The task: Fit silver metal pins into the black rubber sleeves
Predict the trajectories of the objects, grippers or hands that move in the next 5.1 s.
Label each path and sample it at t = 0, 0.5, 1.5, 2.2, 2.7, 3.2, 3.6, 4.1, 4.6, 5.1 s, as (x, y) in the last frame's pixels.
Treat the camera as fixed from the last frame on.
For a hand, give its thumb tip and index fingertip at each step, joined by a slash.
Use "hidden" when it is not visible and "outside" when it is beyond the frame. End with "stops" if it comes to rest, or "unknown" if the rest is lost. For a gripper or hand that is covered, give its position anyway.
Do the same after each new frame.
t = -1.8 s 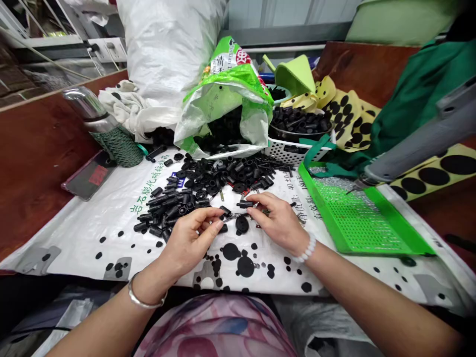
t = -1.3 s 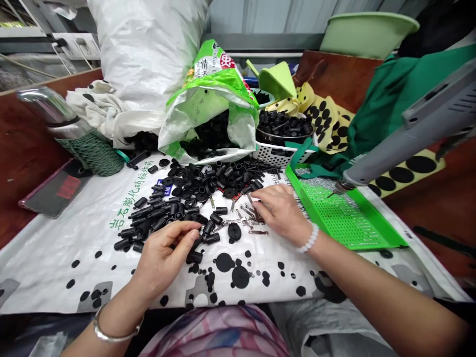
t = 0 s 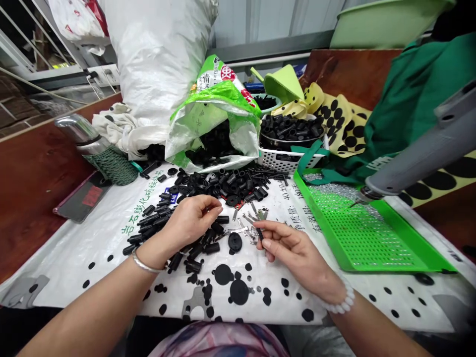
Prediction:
black rubber sleeve: hidden hidden (250, 263) (246, 272) (229, 257) (216, 243) (210, 244) (221, 264) stops
thin black ribbed pin: (260, 234) (290, 220) (264, 267) hidden hidden hidden hidden hidden hidden hidden
thin black ribbed pin: hidden hidden hidden hidden hidden hidden hidden hidden (281, 245) (283, 271)
left hand: (220, 209)/(222, 209) (264, 199)/(264, 199) (255, 266)/(247, 256) (249, 282)/(246, 274) (231, 266)/(232, 254) (213, 247)/(213, 244) (210, 249)/(210, 241) (218, 269)/(217, 266) (218, 250)/(213, 244) (256, 200)/(251, 197)
right hand: (264, 240)/(253, 225) (292, 219)/(291, 209) (271, 273)/(263, 264) (261, 274)/(257, 277) (254, 262)/(246, 242) (284, 205)/(284, 202) (281, 179)/(278, 178) (281, 182)/(277, 177) (289, 247)/(280, 238) (296, 284)/(288, 271)

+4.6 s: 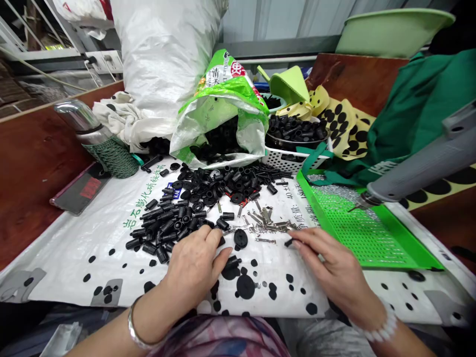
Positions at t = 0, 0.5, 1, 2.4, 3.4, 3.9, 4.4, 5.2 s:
black rubber sleeve: hidden hidden hidden (257, 270) (246, 285) (251, 286) (249, 281) (248, 267)
thin black ribbed pin: (289, 242) (291, 267) (300, 267) (269, 272) hidden hidden hidden hidden
left hand: (227, 245)/(220, 240) (262, 198)/(257, 195) (261, 204)/(261, 199) (259, 278)/(269, 262) (252, 259)/(267, 277) (253, 263)/(265, 262) (247, 263)/(259, 247) (241, 252)/(254, 236)
right hand: (297, 244)/(288, 235) (303, 279)/(297, 267) (312, 276)/(306, 265) (277, 281)/(270, 278) (268, 303)/(255, 294) (268, 299)/(258, 297) (265, 291)/(257, 289) (263, 272)/(263, 272)

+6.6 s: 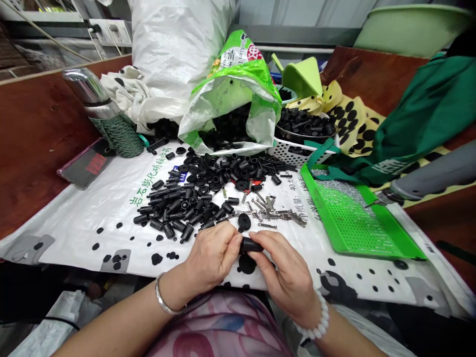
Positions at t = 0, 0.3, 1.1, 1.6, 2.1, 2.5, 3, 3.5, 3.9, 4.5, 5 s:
black rubber sleeve: (251, 245) (247, 246) (257, 254) (251, 254) (259, 233) (252, 239) (258, 242) (256, 246) (255, 236) (255, 244) (256, 248)
left hand: (237, 236)/(235, 248) (239, 230)/(230, 250) (244, 240)/(239, 258) (241, 243)/(237, 257) (233, 231)/(235, 230) (241, 235)/(244, 233) (245, 238)/(245, 241) (242, 245)/(245, 250) (245, 240)/(251, 231) (246, 235)/(237, 252) (244, 253)/(246, 256)
right hand: (257, 252)/(248, 237) (256, 253)/(245, 240) (259, 260)/(250, 247) (253, 254)/(244, 255) (261, 238)/(256, 230) (255, 247)/(250, 234) (260, 250)/(253, 237) (257, 249)/(251, 243) (258, 243)/(252, 235) (259, 254)/(252, 238) (269, 257)/(257, 240)

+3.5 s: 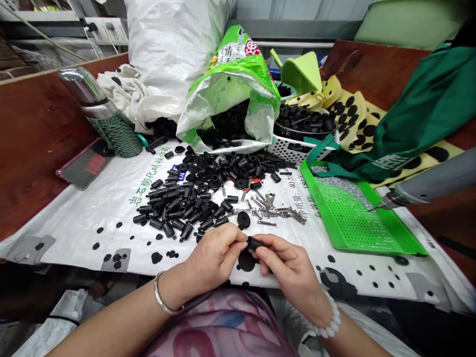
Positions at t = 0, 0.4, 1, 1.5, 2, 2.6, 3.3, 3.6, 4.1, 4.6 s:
black rubber sleeve: (254, 244) (254, 234) (254, 241) (255, 246) (254, 240) (255, 246) (264, 261) (266, 257) (263, 257) (261, 246)
left hand: (241, 242)/(243, 248) (243, 237)/(249, 228) (244, 233)/(236, 250) (243, 251)/(245, 254) (240, 241)/(242, 245) (242, 248)/(242, 252) (260, 253)/(252, 271) (263, 252)/(257, 274) (253, 256)/(247, 267) (251, 253)/(246, 253)
right hand: (256, 247)/(250, 241) (257, 240)/(251, 233) (257, 251)/(251, 235) (267, 255)/(255, 238) (262, 245)/(250, 239) (263, 254)/(252, 242) (281, 266)/(266, 258) (277, 264)/(268, 253) (271, 262)/(258, 252) (265, 251)/(256, 243)

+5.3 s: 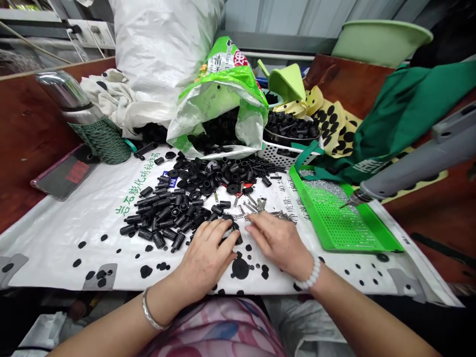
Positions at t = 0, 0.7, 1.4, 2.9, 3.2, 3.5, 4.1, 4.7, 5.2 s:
black rubber sleeve: hidden hidden (252, 178) (238, 252) (239, 257) (236, 259) (239, 245) (246, 226) (246, 226)
thin black ribbed pin: hidden (269, 176) (280, 227) hidden hidden hidden hidden hidden hidden
left hand: (233, 249)/(239, 233) (227, 246)/(233, 234) (254, 181)/(255, 178) (234, 258)/(229, 249) (237, 258)/(231, 252) (237, 260)/(233, 255) (234, 238)/(234, 231) (215, 243)/(221, 238) (199, 209)/(204, 209)
right hand: (248, 225)/(245, 218) (272, 179)/(269, 179) (288, 230)/(284, 225) (248, 259)/(247, 267) (252, 265)/(247, 268) (244, 268)/(248, 284) (239, 251)/(232, 238) (242, 190)/(239, 194) (247, 187)/(247, 189)

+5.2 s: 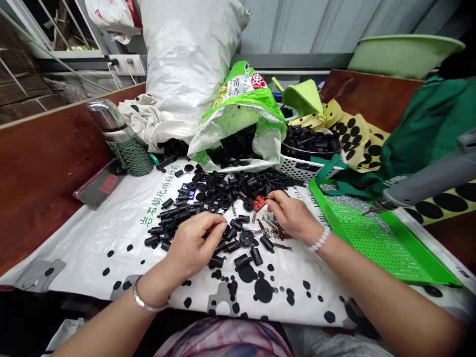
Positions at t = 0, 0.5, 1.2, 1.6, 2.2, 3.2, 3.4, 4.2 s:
black rubber sleeve: hidden hidden (260, 250) (250, 260) (262, 271) (265, 281) (269, 284) (271, 296)
thin black ribbed pin: hidden (290, 246) (284, 254) (270, 262) hidden hidden hidden hidden
left hand: (223, 225)/(227, 225) (258, 184)/(257, 183) (267, 261)/(263, 242) (250, 268)/(257, 252) (270, 285)/(271, 264) (265, 288)/(276, 272) (268, 292)/(278, 272) (265, 298)/(281, 277)
right hand: (268, 202)/(267, 204) (299, 251)/(287, 241) (288, 260)/(278, 248) (283, 269)/(275, 265) (279, 277)/(264, 263) (276, 278)/(273, 284) (277, 281)/(275, 287) (276, 282)/(278, 296)

